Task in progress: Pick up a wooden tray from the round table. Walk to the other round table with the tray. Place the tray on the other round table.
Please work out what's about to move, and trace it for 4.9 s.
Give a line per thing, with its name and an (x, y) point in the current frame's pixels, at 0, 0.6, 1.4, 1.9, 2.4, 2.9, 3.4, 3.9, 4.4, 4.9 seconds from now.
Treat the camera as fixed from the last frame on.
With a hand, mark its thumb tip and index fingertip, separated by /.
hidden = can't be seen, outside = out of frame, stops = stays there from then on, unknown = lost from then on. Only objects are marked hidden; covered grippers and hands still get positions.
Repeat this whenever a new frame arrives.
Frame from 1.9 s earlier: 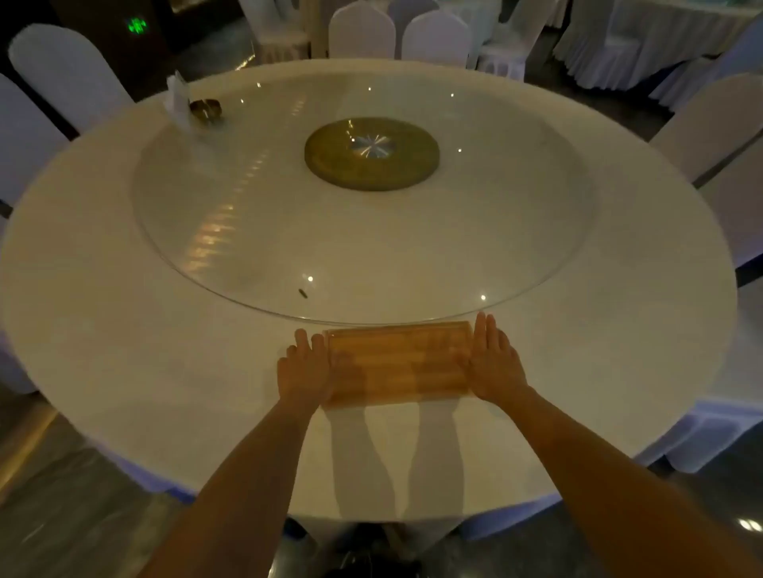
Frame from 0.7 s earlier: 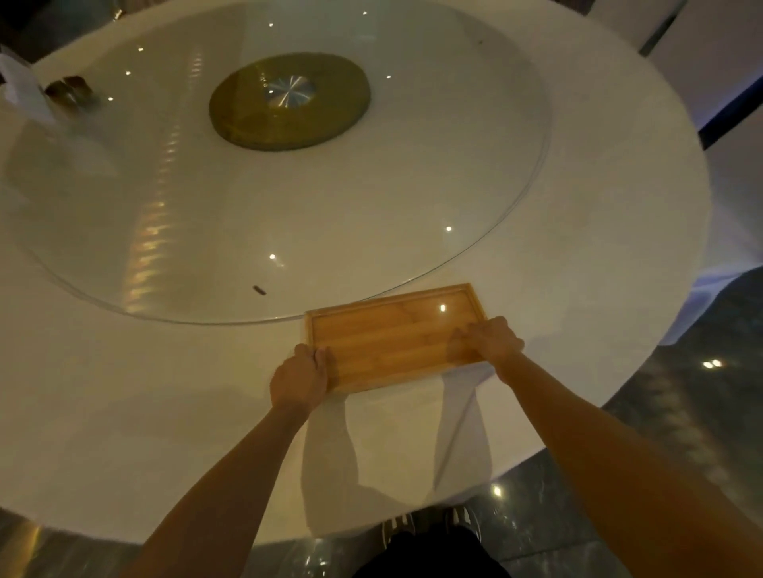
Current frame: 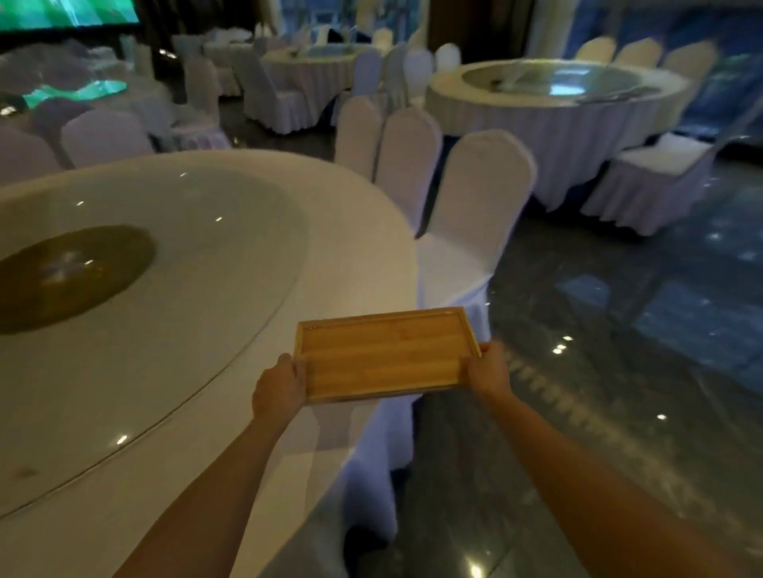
rectangular wooden tray: (386, 354) outside (754, 169) (720, 103) (668, 80) (634, 85) (604, 91) (591, 99) stops
left hand: (300, 354)/(292, 375) (667, 259)/(636, 281) (689, 154)/(671, 170) (671, 97)/(671, 107) (633, 76)/(633, 85) (604, 84)/(604, 93) (579, 92)/(574, 101) (571, 98)/(565, 105) stops
right hand: (473, 358)/(478, 354) outside outside outside (700, 85)/(694, 89) (660, 86)/(656, 91) (628, 91)/(623, 92) (613, 100)/(608, 104) stops

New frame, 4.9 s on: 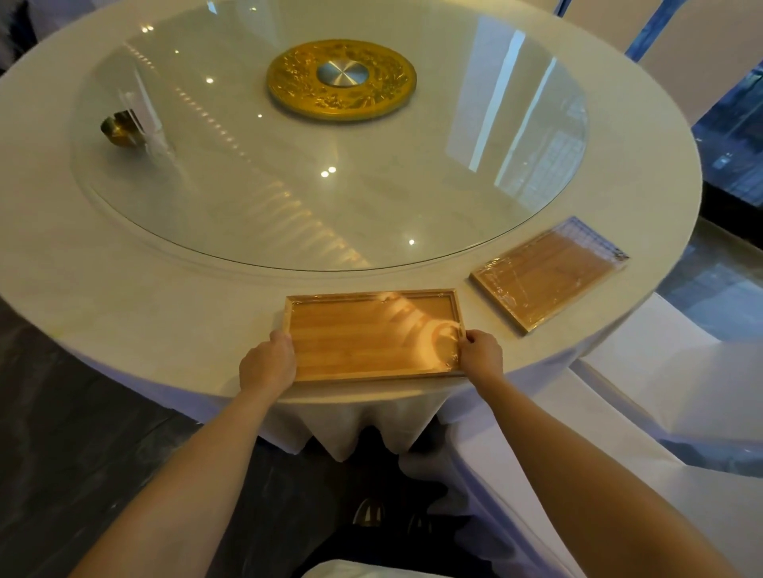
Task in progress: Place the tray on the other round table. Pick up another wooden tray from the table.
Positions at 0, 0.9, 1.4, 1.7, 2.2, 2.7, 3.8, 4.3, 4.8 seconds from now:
plastic-wrapped wooden tray: (550, 273) (552, 270) (539, 276) (544, 278) (493, 252) (382, 295) (374, 325) (372, 328) (380, 319)
left hand: (286, 331)/(276, 339) (498, 268)/(483, 285) (487, 277)/(468, 291) (486, 274)/(467, 285) (418, 234)/(402, 246) (293, 283)/(282, 294) (285, 310)/(276, 318) (293, 312)/(286, 333) (297, 290)/(293, 308)
right hand: (467, 339)/(456, 348) (612, 236)/(625, 234) (610, 245)/(614, 251) (622, 260)/(627, 263) (572, 247)/(582, 250) (451, 293)/(468, 293) (440, 337)/(464, 328) (439, 318)/(443, 336) (455, 319)/(450, 336)

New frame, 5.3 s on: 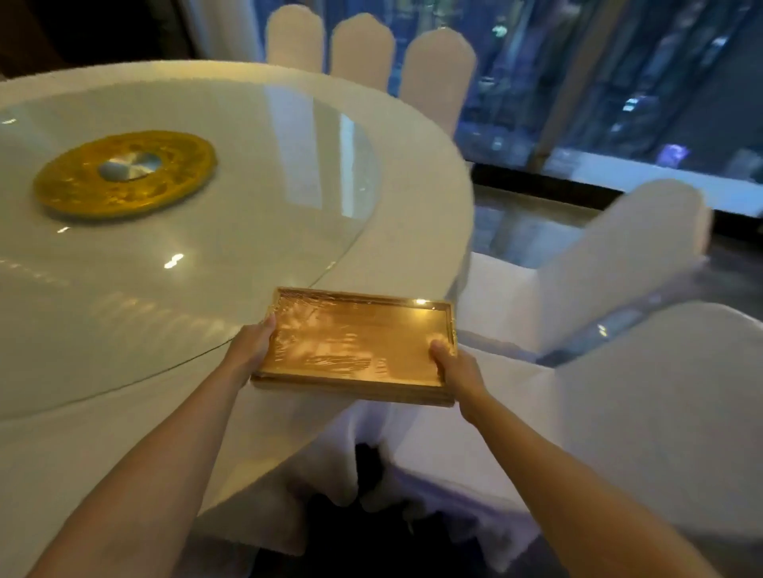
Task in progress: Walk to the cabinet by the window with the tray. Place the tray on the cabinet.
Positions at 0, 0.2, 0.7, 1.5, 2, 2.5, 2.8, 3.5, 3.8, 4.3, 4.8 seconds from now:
plastic-wrapped wooden tray: (358, 340) (470, 332) outside outside outside outside outside outside outside outside outside
left hand: (275, 311)/(282, 336) (390, 286)/(384, 306) outside outside outside outside outside outside outside outside outside
right hand: (433, 339)/(427, 348) (566, 353)/(554, 361) outside outside outside outside outside outside outside outside outside

